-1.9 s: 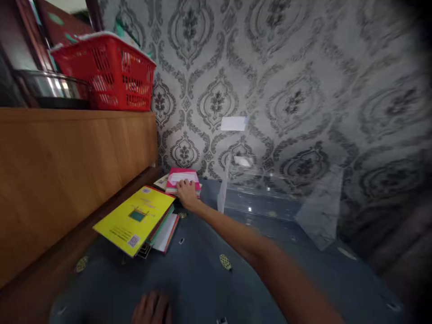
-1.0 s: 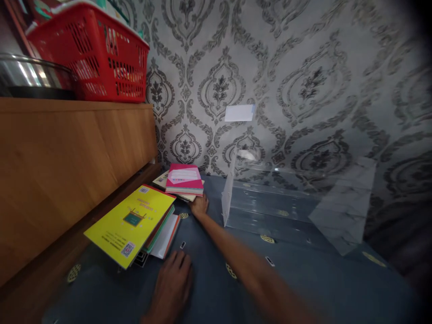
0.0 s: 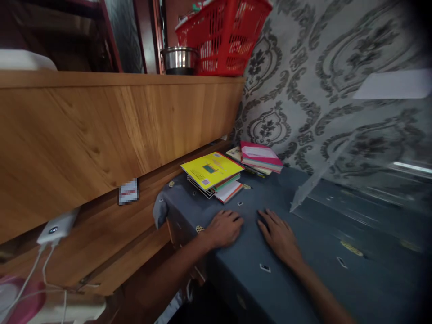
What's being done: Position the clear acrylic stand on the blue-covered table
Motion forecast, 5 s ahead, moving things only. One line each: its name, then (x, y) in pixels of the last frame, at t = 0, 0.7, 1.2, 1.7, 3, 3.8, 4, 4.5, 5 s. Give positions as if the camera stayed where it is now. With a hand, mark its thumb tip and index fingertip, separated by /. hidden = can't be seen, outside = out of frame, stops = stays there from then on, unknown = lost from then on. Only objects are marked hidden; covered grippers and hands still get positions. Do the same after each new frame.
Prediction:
clear acrylic stand: (375, 193) (375, 193) (375, 193) outside outside outside outside outside outside
left hand: (241, 228)/(241, 225) (233, 235)/(236, 231) (266, 224)/(264, 216) (292, 216)/(297, 203) (287, 212)/(291, 199) (288, 212)/(291, 200) (287, 212)/(291, 200) (289, 214)/(292, 202) (291, 214)/(295, 201)
right hand: (260, 223)/(255, 213) (304, 268)/(293, 257) outside outside outside outside outside outside outside

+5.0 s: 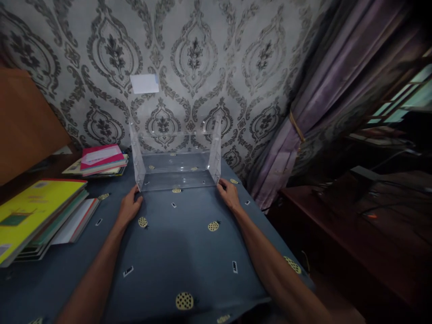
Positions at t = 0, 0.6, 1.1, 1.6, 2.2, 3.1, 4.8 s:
left hand: (141, 197)/(141, 184) (141, 198)/(141, 184) (143, 197)/(141, 184) (144, 197)/(139, 182) (144, 197)/(142, 182) (149, 181)/(143, 172) (152, 184)/(144, 170)

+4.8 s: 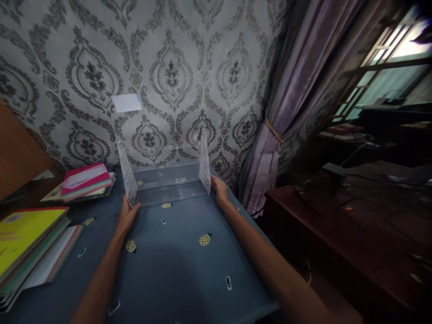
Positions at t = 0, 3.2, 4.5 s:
left hand: (139, 201)/(131, 188) (132, 190)/(134, 188) (139, 217)/(131, 204)
right hand: (211, 179)/(208, 174) (208, 182)/(204, 173) (207, 190)/(204, 184)

